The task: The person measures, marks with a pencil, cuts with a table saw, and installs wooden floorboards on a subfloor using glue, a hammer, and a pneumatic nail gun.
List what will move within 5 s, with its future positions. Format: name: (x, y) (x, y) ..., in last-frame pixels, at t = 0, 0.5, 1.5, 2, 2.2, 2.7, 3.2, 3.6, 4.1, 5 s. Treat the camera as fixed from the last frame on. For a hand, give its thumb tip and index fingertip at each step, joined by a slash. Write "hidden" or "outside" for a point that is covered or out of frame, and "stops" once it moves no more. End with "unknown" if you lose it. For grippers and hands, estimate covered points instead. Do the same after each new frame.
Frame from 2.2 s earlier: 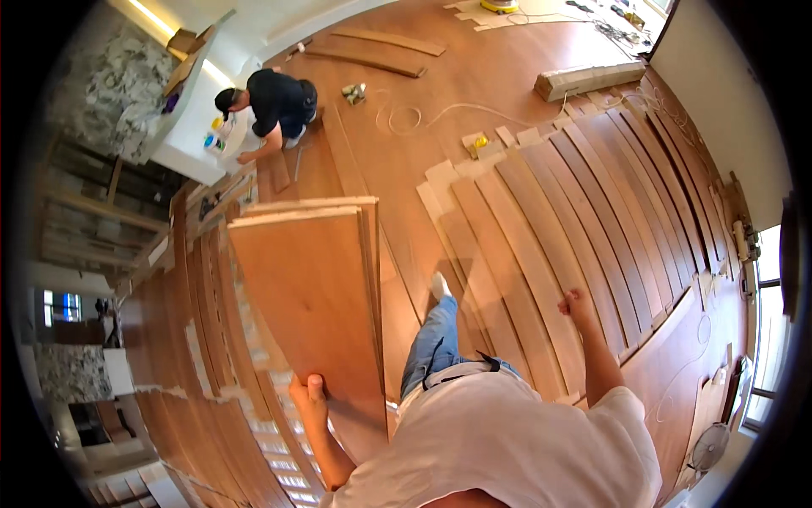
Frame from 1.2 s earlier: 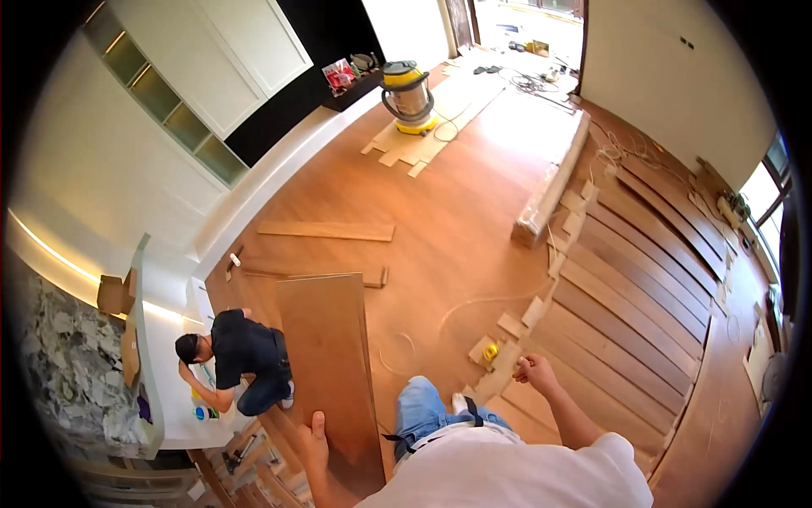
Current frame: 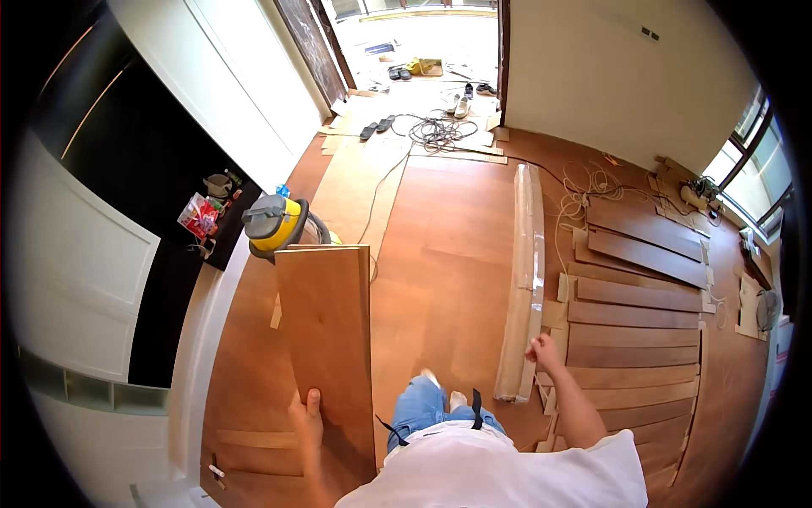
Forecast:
short wooden floorboard pieces: (330, 330) (328, 169) (344, 60) (341, 35) (345, 26) (384, 2) (406, 5) (416, 36) (414, 66) (419, 81)
long wooden floorboard: (345, 406) (337, 235) (352, 87) (346, 61) (350, 48) (374, 20) (383, 3) (397, 29) (396, 58) (402, 73)
red pencil: hidden hidden hidden hidden hidden outside outside (437, 29) (433, 66) (439, 87)
left hand: (316, 390)/(312, 382) (316, 192)/(312, 203) (344, 63)/(338, 74) (341, 37)/(336, 45) (346, 27)/(340, 36) (368, 9)/(367, 15) (399, 14)/(398, 16) (409, 34)/(409, 38) (410, 62)/(409, 65) (408, 79)/(418, 73)
right hand: (532, 340)/(531, 343) (534, 322)/(532, 327) (476, 112)/(478, 114) (451, 100)/(450, 103) (427, 58)/(428, 61) outside/(390, 1) outside (429, 31)/(435, 34) (428, 65)/(431, 70) (431, 85)/(433, 91)

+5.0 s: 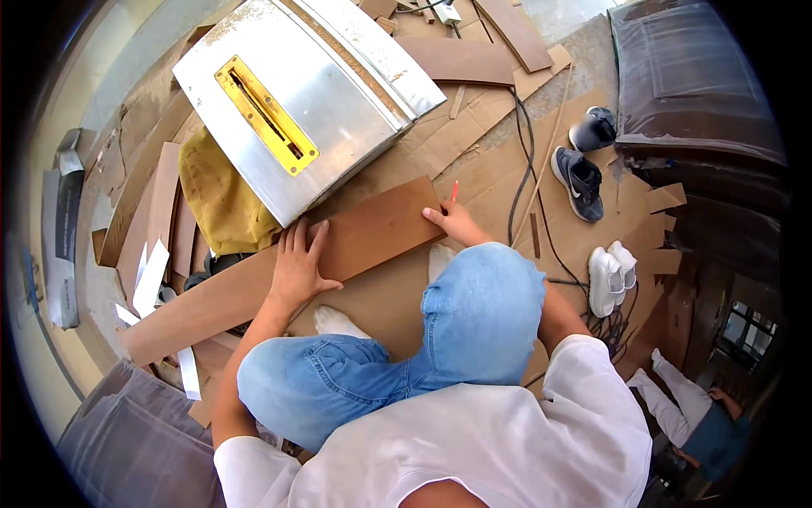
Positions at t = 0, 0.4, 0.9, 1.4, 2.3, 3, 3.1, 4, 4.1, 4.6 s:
short wooden floorboard pieces: (362, 237) (364, 235) (347, 254) (134, 183) (154, 155) (158, 145) (154, 154) (159, 143) stops
red pencil: (454, 196) (449, 189) (471, 172) (390, 67) outside outside (169, 49) (186, 102) stops
left hand: (337, 286)/(322, 220) (344, 283)/(345, 228) (299, 281)/(330, 266) (182, 308)/(156, 252) (179, 132)/(176, 131) (183, 119)/(180, 119) (186, 128)/(186, 126) (183, 118)/(194, 104) stops
right hand: (424, 211)/(435, 214) (421, 211)/(434, 208) (460, 233)/(452, 210) (316, 72)/(279, 66) outside (203, 8)/(212, 8) (179, 90)/(182, 84) (198, 137)/(186, 107) unknown

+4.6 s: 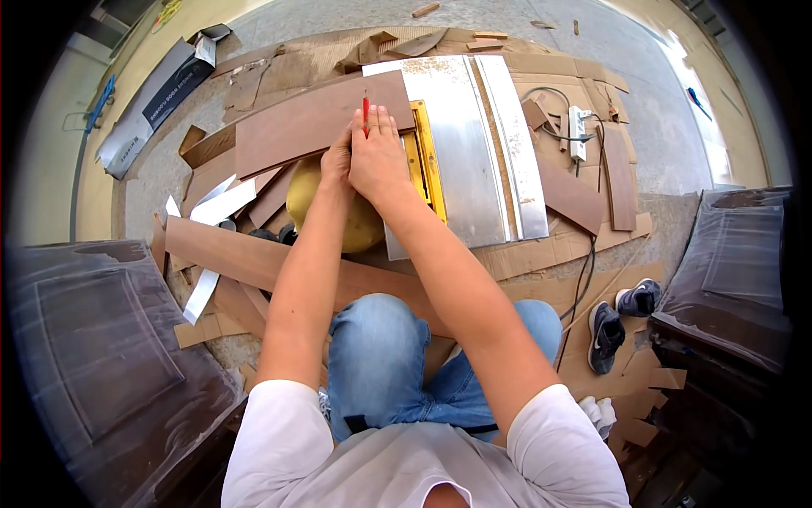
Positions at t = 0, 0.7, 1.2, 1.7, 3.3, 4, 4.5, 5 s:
short wooden floorboard pieces: (324, 121) (322, 127) (324, 132) (322, 136) (322, 140) (322, 125) (322, 131) (321, 138)
red pencil: (365, 110) (366, 118) (370, 124) (368, 129) (371, 134) (371, 113) (372, 122) (374, 132)
left hand: (355, 117)/(367, 112) (354, 125)/(367, 119) (358, 132)/(370, 124) (355, 137)/(367, 130) (358, 141)/(369, 135) (356, 128)/(368, 121) (356, 132)/(366, 127) (357, 141)/(366, 137)
right hand: (359, 147)/(364, 109) (359, 155)/(364, 117) (362, 161)/(366, 123) (359, 165)/(365, 127) (360, 173)/(366, 133) (357, 154)/(365, 114) (359, 163)/(366, 122) (361, 172)/(367, 130)

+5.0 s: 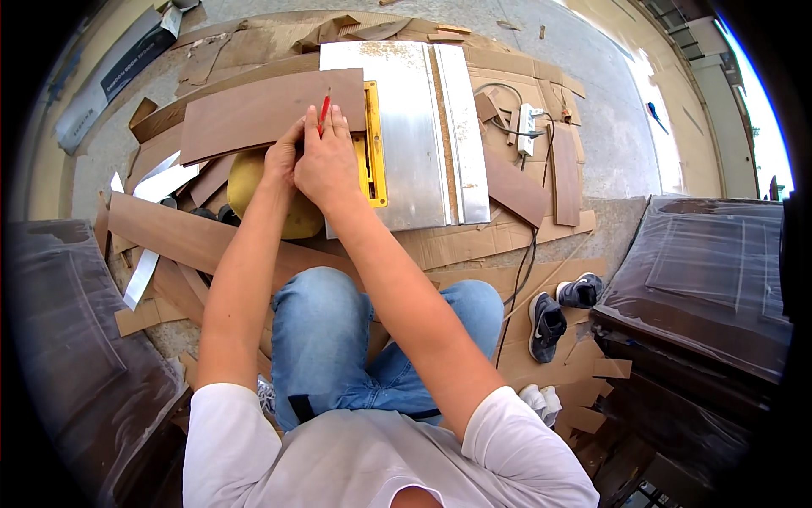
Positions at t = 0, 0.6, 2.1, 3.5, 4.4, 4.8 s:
short wooden floorboard pieces: (272, 113) (274, 121) (276, 146) (277, 159) (276, 162) (274, 167)
red pencil: (325, 109) (327, 121) (325, 150) (325, 169) (326, 173) (324, 177)
left hand: (307, 119)/(316, 115) (305, 128)/(317, 122) (306, 153)/(319, 148) (303, 171)/(315, 162) (305, 176)/(316, 169) (305, 178)/(317, 174)
right hand: (307, 149)/(318, 107) (308, 160)/(318, 119) (311, 186)/(320, 146) (311, 204)/(321, 164) (313, 208)/(319, 167) (311, 210)/(316, 170)

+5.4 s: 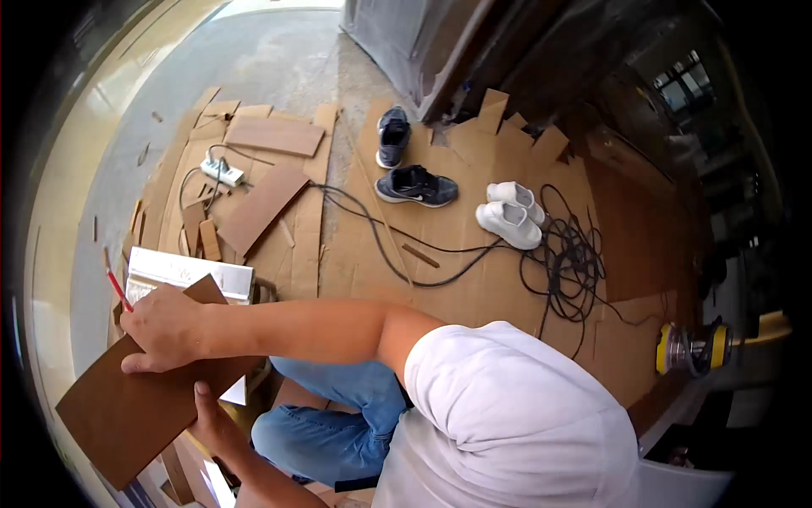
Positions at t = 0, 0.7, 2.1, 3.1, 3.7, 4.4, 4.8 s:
short wooden floorboard pieces: (155, 387) (430, 294) hidden hidden hidden hidden hidden
long wooden floorboard: (298, 396) (298, 396) (174, 467) outside outside (191, 488) (186, 477)
red pencil: (117, 287) (475, 280) hidden (176, 414) (182, 421) (168, 440) (154, 409)
left hand: (199, 388)/(190, 373) (281, 486)/(293, 489) outside/(185, 504) outside outside outside outside
right hand: (139, 367)/(150, 331) (446, 287)/(456, 290) (169, 231)/(178, 245) (196, 411)/(178, 427) (205, 418)/(189, 436) (190, 440)/(174, 445) (176, 414)/(158, 417)

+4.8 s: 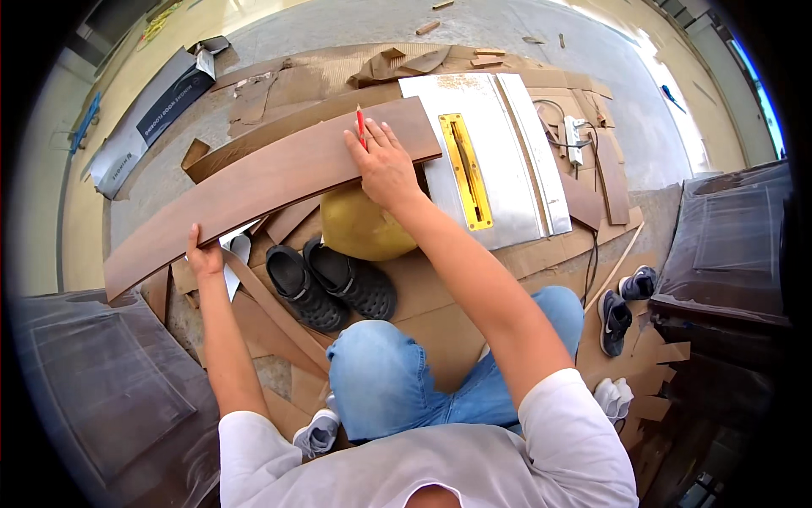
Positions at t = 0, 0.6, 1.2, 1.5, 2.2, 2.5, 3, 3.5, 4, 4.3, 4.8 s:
long wooden floorboard: (266, 180) (280, 155) (284, 152) (280, 155) (286, 157) (286, 159) (288, 161) (290, 168) (289, 161) (292, 163) (293, 172)
red pencil: (362, 126) (396, 105) (399, 106) (400, 107) (403, 111) (403, 114) (406, 119) (409, 127) (406, 119) (408, 123) (411, 131)
left hand: (196, 226)/(195, 217) (206, 199)/(204, 192) (207, 197)/(205, 190) (207, 198)/(205, 191) (205, 201)/(203, 195) (205, 203)/(203, 196) (205, 205)/(203, 197) (205, 212)/(203, 204) (205, 204)/(203, 197) (205, 207)/(204, 199) (204, 215)/(202, 207)
right hand: (366, 157)/(351, 132) (389, 133)/(382, 111) (393, 134)/(386, 111) unknown

